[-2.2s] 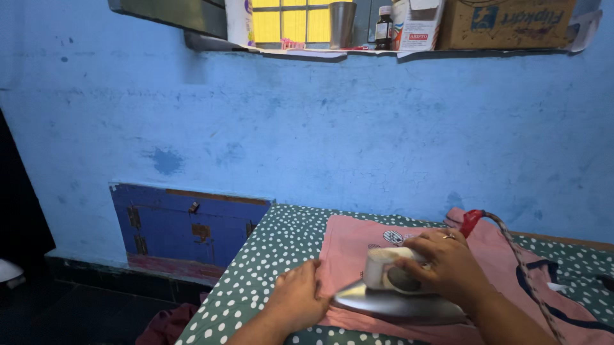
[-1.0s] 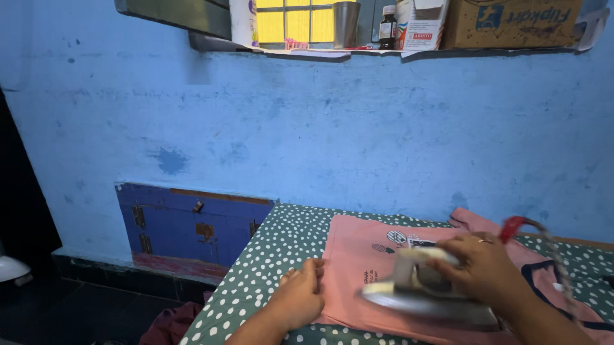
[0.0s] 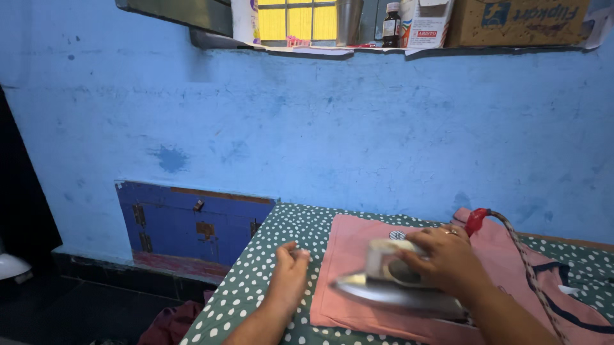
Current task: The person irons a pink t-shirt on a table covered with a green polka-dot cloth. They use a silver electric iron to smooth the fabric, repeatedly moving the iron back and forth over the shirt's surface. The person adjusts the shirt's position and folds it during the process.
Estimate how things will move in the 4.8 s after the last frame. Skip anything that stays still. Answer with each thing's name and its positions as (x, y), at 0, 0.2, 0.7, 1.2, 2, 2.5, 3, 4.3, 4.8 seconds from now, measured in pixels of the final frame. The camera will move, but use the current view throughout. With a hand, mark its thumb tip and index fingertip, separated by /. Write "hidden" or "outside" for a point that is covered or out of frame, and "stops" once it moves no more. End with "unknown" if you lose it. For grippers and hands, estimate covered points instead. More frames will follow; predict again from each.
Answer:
silver electric iron with white handle: (401, 281) (394, 267) (399, 271) (417, 266) (403, 261) (397, 252) (389, 245) (392, 231) (390, 230)
left hand: (303, 253)/(294, 246) (305, 254)/(298, 248) (320, 295)/(310, 263) (321, 298)/(324, 285) (326, 290)/(326, 275) (330, 297)/(319, 276) (338, 277)/(323, 269) (332, 271)/(328, 252) (332, 272)/(328, 252)
right hand: (400, 261)/(401, 250) (389, 240)/(405, 234) (398, 249)/(413, 240) (416, 239)/(431, 232) (401, 237)/(411, 225) (395, 228)/(406, 220) (388, 223)/(398, 215) (384, 204)/(398, 208) (381, 204)/(396, 207)

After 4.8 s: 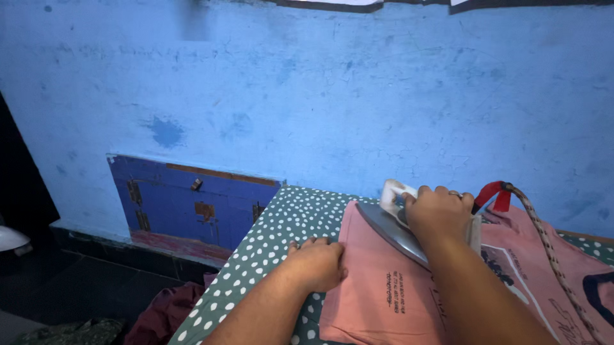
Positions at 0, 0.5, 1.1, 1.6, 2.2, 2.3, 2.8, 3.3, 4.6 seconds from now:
silver electric iron with white handle: (415, 225) (416, 229) (489, 273) (435, 247) (522, 261) (543, 267) (484, 293) (452, 260) (415, 289)
right hand: (407, 194)/(424, 199) (409, 200)/(425, 202) (494, 239)/(508, 224) (429, 213)/(443, 222) (515, 227)/(538, 241) (540, 232)/(560, 246) (490, 256)/(508, 241) (446, 225)/(468, 232) (422, 239)/(435, 248)

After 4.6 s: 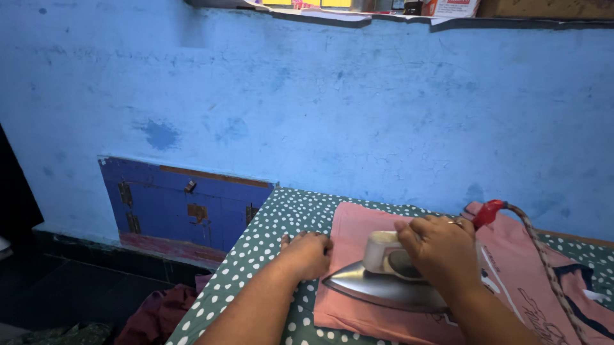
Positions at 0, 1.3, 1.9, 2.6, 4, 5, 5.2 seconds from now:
silver electric iron with white handle: (395, 276) (511, 323) (489, 269) (491, 262) (485, 298) (485, 296) (484, 288)
left hand: (327, 258)/(330, 247) (337, 265)/(329, 248) (330, 264)/(340, 246) (396, 335)/(408, 306) (393, 313)/(374, 264) (393, 321)/(371, 263) (394, 321)/(371, 263)
right hand: (401, 231)/(413, 240) (522, 267)/(533, 280) (492, 228)/(502, 242) (495, 222)/(502, 231) (492, 243)/(498, 251) (495, 241)/(495, 246) (495, 238)/(496, 244)

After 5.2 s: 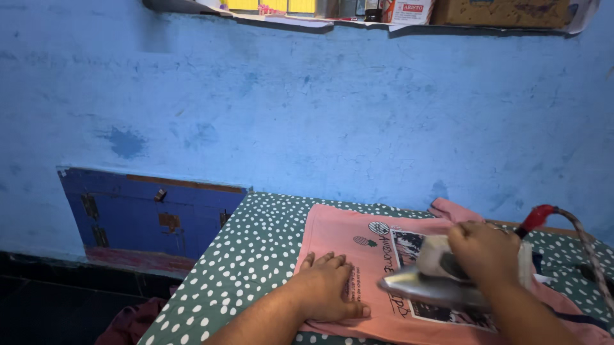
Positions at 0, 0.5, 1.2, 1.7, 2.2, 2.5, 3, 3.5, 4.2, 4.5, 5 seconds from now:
silver electric iron with white handle: (451, 278) (455, 301) (434, 236) (433, 242) (445, 289) (452, 297) (423, 247) (422, 232) (431, 290) (441, 304) (422, 249)
left hand: (368, 317)/(346, 262) (350, 286)/(342, 262) (348, 286)/(339, 264) (345, 286)/(339, 264) (346, 285)/(340, 265) (345, 287)/(338, 270) (345, 285)/(339, 262) (334, 274)/(330, 259) (329, 271)/(323, 252) stops
right hand: (458, 230)/(460, 236) (459, 244)/(456, 249) (428, 190)/(450, 203) (430, 204)/(438, 209) (451, 243)/(454, 248) (455, 278)/(450, 253) (413, 221)/(430, 211) (413, 208)/(426, 201) (435, 255)/(440, 246) (449, 280)/(447, 259) (419, 220)/(431, 214)

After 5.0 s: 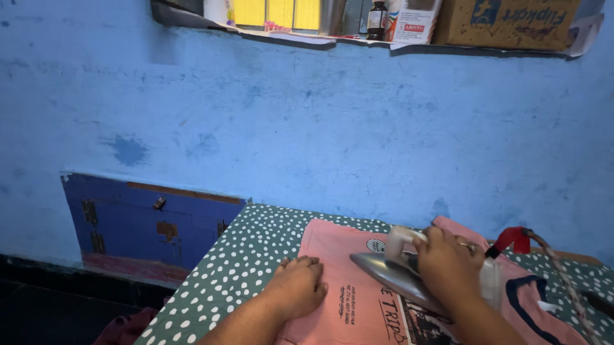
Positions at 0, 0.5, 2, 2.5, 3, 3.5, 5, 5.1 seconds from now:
silver electric iron with white handle: (420, 270) (353, 254) (505, 279) (460, 310) (440, 286) (433, 275) (428, 327) (439, 335)
left hand: (324, 286)/(319, 266) (325, 282)/(311, 256) (315, 278)/(306, 255) (317, 278)/(307, 255) (315, 279)/(306, 258) (315, 280)/(306, 258) (315, 281)/(315, 264) (316, 280)/(316, 263)
right hand: (418, 240)/(430, 234) (352, 229)/(354, 224) (494, 257)/(508, 256) (465, 287)/(467, 277) (427, 251)/(442, 243) (429, 246)/(433, 235) (437, 298)/(429, 282) (450, 312)/(436, 287)

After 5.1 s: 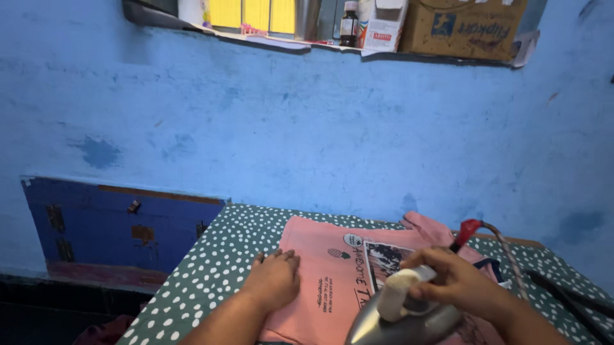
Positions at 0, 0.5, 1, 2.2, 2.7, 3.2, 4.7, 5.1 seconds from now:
silver electric iron with white handle: (405, 312) (385, 262) (378, 267) (348, 300) (450, 320) (401, 306) (414, 319) (381, 282)
left hand: (294, 272)/(294, 256) (287, 274)/(291, 259) (291, 274)/(290, 258) (260, 226)/(231, 204) (282, 269)/(288, 255) (283, 268)/(286, 256) (281, 268)/(284, 263) (278, 267)/(281, 263)
right hand: (413, 290)/(402, 270) (377, 238)/(387, 229) (380, 235)/(382, 232) (338, 262)/(351, 254) (449, 288)/(452, 279) (394, 264)/(405, 262) (421, 286)/(414, 271) (377, 247)/(387, 242)

